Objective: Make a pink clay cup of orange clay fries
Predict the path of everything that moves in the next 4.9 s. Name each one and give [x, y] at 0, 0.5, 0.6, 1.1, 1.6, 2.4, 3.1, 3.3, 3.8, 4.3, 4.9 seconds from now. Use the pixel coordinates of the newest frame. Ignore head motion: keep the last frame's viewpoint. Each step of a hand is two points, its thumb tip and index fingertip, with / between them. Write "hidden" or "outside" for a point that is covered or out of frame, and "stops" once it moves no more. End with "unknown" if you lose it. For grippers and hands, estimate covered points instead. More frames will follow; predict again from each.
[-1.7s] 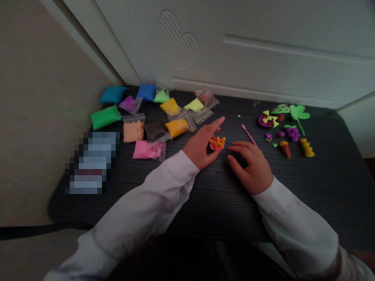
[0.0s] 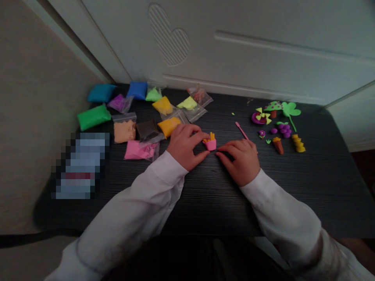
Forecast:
pink clay cup with orange clay fries: [210, 142] [210, 142] [210, 142] [210, 140] [209, 143] [211, 151] [212, 150] stops
left hand: [207, 150]/[209, 138] [210, 149]/[206, 130] [211, 148]/[204, 125] [212, 147]/[203, 121] [214, 145]/[205, 123] [217, 155]/[217, 133] [216, 154]/[217, 133] [214, 150]/[216, 132] [217, 153]/[218, 142] stops
right hand: [219, 154]/[218, 151] [215, 152]/[217, 149] [215, 152]/[217, 149] [218, 150]/[218, 146] [220, 153]/[217, 148] [223, 159]/[219, 155] [226, 160]/[224, 148] [223, 161]/[223, 152] [224, 159]/[222, 151] stops

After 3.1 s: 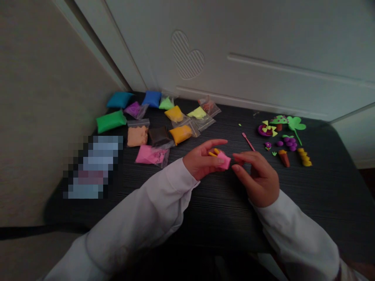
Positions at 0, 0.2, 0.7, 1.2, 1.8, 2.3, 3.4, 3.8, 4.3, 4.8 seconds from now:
pink clay cup with orange clay fries: [221, 159] [221, 157] [224, 160] [224, 159] [223, 157] [218, 158] [219, 150] stops
left hand: [225, 163]/[227, 143] [224, 159]/[225, 141] [226, 162]/[227, 152] [227, 162]/[227, 152] [226, 160]/[226, 150] [226, 166]/[225, 146] [227, 161]/[217, 132] [224, 159]/[218, 131] [217, 158]/[218, 136] [218, 159]/[217, 135]
right hand: [234, 169]/[233, 158] [232, 171]/[232, 161] [233, 169]/[232, 161] [233, 169]/[231, 159] [231, 167]/[232, 164] [223, 171]/[223, 156] [224, 164]/[228, 151] [226, 164]/[226, 153] [228, 162]/[225, 157] [229, 162]/[226, 157]

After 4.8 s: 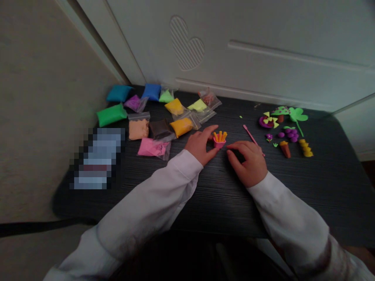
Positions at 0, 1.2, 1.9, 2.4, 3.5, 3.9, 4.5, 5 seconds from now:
pink clay cup with orange clay fries: [220, 140] [225, 145] [226, 145] [226, 145] [227, 144] [226, 145] [229, 141] [231, 141]
left hand: [219, 150]/[218, 127] [220, 152]/[223, 128] [222, 152]/[223, 130] [223, 151]/[225, 129] [224, 152]/[224, 127] [223, 152]/[224, 126] [225, 152]/[221, 123] [228, 146]/[223, 128]

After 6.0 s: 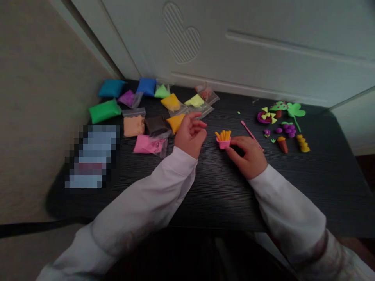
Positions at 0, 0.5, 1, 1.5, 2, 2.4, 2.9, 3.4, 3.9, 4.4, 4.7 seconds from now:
left hand: [206, 133]/[204, 118] [205, 133]/[209, 131] [207, 131]/[210, 130] [208, 131]/[211, 130] [208, 132]/[211, 130] [209, 131]/[211, 130] [209, 131]/[212, 130] [229, 149]/[228, 150] [226, 146]/[227, 147] [229, 150]/[228, 148] [228, 147]/[225, 148]
right hand: [227, 149]/[224, 145] [226, 151]/[225, 145] [233, 167]/[225, 157] [228, 183]/[219, 171] [228, 181]/[221, 168] [232, 173]/[225, 162] [231, 170]/[227, 165] [236, 157]/[232, 151] [231, 150]/[226, 143] stops

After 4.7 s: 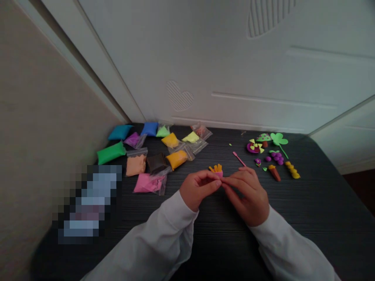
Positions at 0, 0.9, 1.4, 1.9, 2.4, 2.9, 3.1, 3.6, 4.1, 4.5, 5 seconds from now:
left hand: [223, 183]/[221, 184] [222, 190]/[216, 186] [223, 192]/[222, 188] [220, 181]/[221, 179] [216, 179]/[214, 178] [217, 184]/[216, 172] [219, 186]/[217, 173] [202, 166]/[202, 160] [203, 164]/[201, 159] [236, 221]/[238, 213] [239, 240]/[245, 232]
right hand: [227, 187]/[221, 182] [225, 194]/[218, 187] [227, 195]/[218, 188] [226, 193]/[217, 179] [233, 187]/[226, 179] [232, 187]/[224, 180] [233, 187]/[225, 180] [242, 181]/[235, 174] [245, 179]/[238, 173] [234, 176]/[232, 173] [218, 182]/[222, 174]

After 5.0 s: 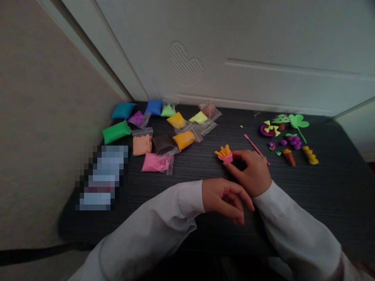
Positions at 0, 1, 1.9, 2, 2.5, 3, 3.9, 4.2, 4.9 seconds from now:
left hand: [250, 219]/[255, 212] [248, 209]/[254, 204] [234, 166]/[238, 162] [232, 162]/[234, 156] [234, 166]/[235, 152] [228, 155]/[231, 144] [227, 161]/[236, 152] [225, 160]/[235, 152] [233, 166]/[238, 157]
right hand: [227, 163]/[232, 156] [226, 162]/[233, 158] [254, 163]/[253, 158] [250, 169]/[250, 161] [238, 173]/[236, 166] [240, 169]/[238, 164] [235, 173]/[245, 154] [235, 173]/[245, 153] [233, 173]/[241, 154]

